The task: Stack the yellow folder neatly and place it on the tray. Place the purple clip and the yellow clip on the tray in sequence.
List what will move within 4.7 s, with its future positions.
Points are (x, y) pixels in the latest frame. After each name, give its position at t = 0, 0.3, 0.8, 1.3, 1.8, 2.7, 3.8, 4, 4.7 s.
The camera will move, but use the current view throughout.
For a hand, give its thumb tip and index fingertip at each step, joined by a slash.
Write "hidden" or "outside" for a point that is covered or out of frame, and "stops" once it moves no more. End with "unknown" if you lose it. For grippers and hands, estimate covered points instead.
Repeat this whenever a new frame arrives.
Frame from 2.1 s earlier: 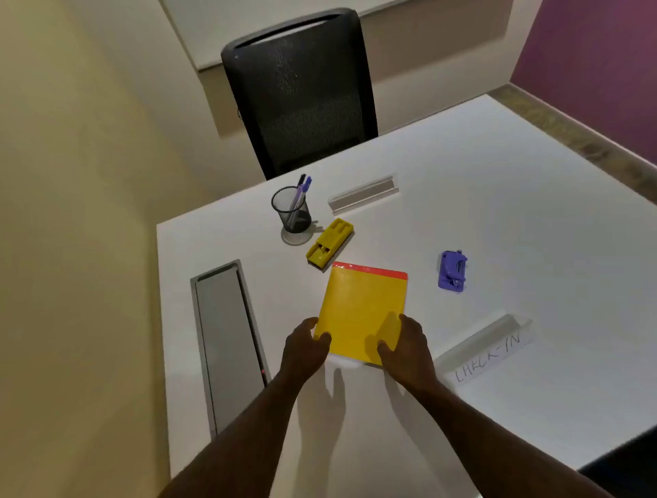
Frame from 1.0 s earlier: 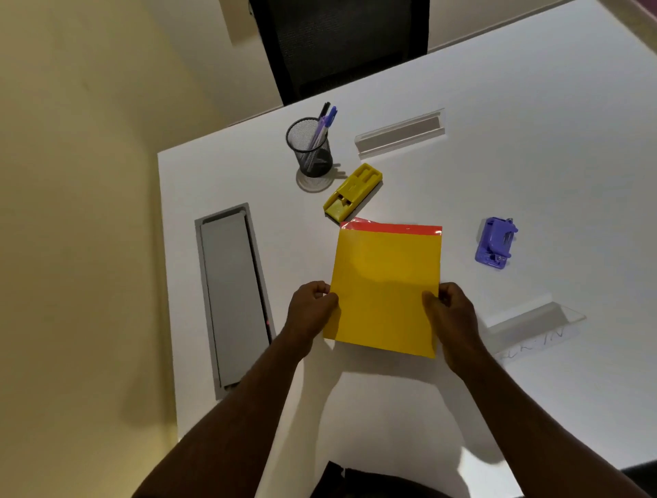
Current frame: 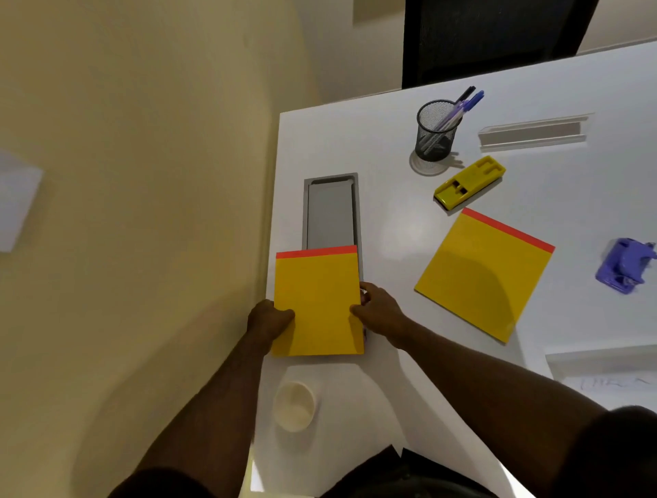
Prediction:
yellow folder with red strip: (485, 274) (485, 274) (481, 271) (482, 267) (364, 269) (315, 297) (317, 285) stops
purple hole-punch clip: (626, 265) (626, 265) (626, 265) (626, 265) (626, 265) (626, 265) (628, 257) (627, 257) (471, 216)
left hand: (292, 312)/(281, 314) (309, 313)/(270, 300) (316, 316)/(276, 293) (314, 317)/(276, 292) (285, 293)/(275, 295) (294, 302)/(274, 294) (403, 293)/(406, 254) (403, 293)/(406, 253) (397, 279)/(391, 245)
right hand: (351, 307)/(353, 288) (370, 298)/(381, 277) (479, 288)/(538, 299) (505, 277)/(508, 278) (388, 275)/(405, 244) (349, 312)/(357, 300) (610, 269)/(651, 273) (619, 267)/(647, 273) (470, 228)/(480, 224)

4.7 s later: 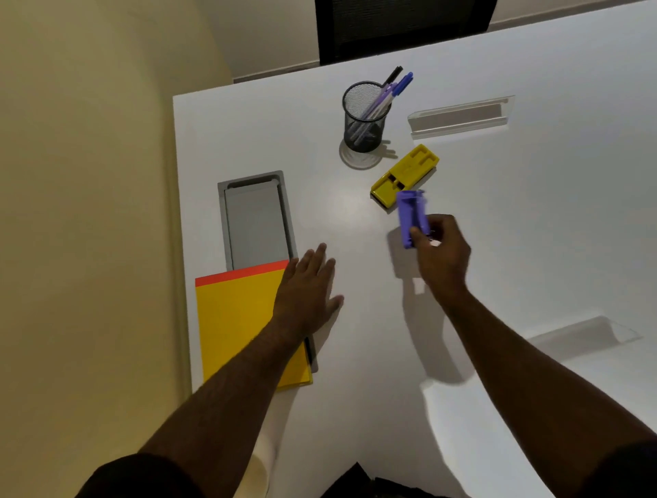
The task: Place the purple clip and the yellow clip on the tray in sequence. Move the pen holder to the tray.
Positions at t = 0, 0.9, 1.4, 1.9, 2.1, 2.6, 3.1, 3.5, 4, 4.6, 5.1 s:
purple hole-punch clip: (413, 217) (235, 234) (242, 241) stops
yellow plastic clip block: (404, 175) (404, 175) (404, 175) (399, 176) (396, 180) (242, 191) (225, 209) (233, 205) (238, 205) stops
black mesh pen holder with pens: (365, 117) (365, 117) (365, 117) (365, 117) (365, 117) (365, 117) (365, 117) (365, 117) (364, 111) (275, 115) (192, 145)
left hand: (343, 294)/(331, 255) (250, 306)/(208, 275) stops
right hand: (414, 232)/(423, 226) (254, 245)/(241, 227) (277, 234)/(276, 209) (416, 198)/(398, 163) (409, 196)/(395, 163) (252, 206)/(242, 174) (230, 223)/(224, 188) (237, 219)/(235, 182) (337, 130)/(360, 103) (279, 122)/(285, 120) (198, 149)/(200, 136)

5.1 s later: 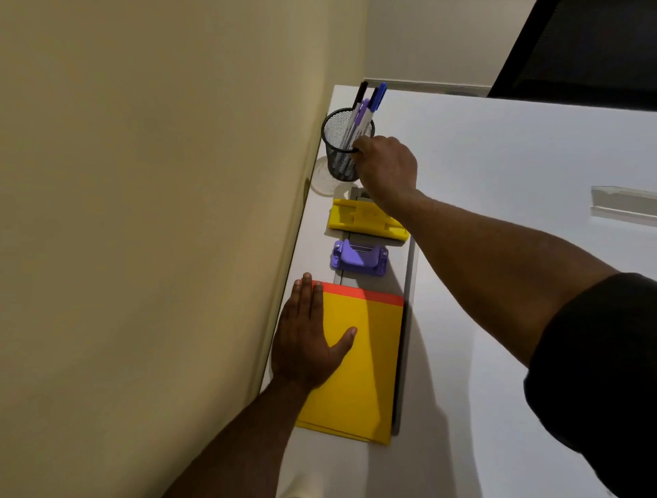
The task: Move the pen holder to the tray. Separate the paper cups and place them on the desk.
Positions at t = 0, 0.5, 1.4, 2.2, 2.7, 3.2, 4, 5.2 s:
left hand: (352, 328)/(314, 283) (309, 340)/(290, 307) outside unknown
right hand: (358, 152)/(362, 138) (350, 447)/(345, 422) outside unknown

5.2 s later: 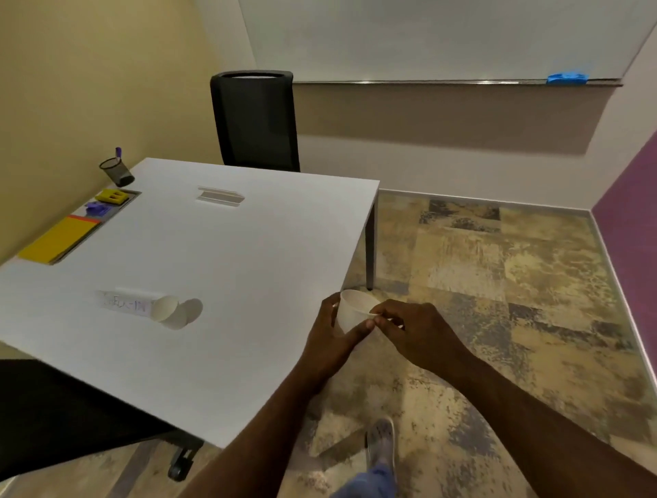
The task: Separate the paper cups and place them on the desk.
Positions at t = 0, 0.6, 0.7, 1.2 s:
white paper cup: (356, 311) (349, 205) (335, 196) (282, 188)
left hand: (376, 318)/(350, 289) (332, 229)/(316, 222) (318, 227)/(301, 223) (282, 247)/(259, 250)
right hand: (376, 314)/(371, 307) (357, 206)/(356, 201) (344, 201)/(344, 196) (287, 192)/(288, 188)

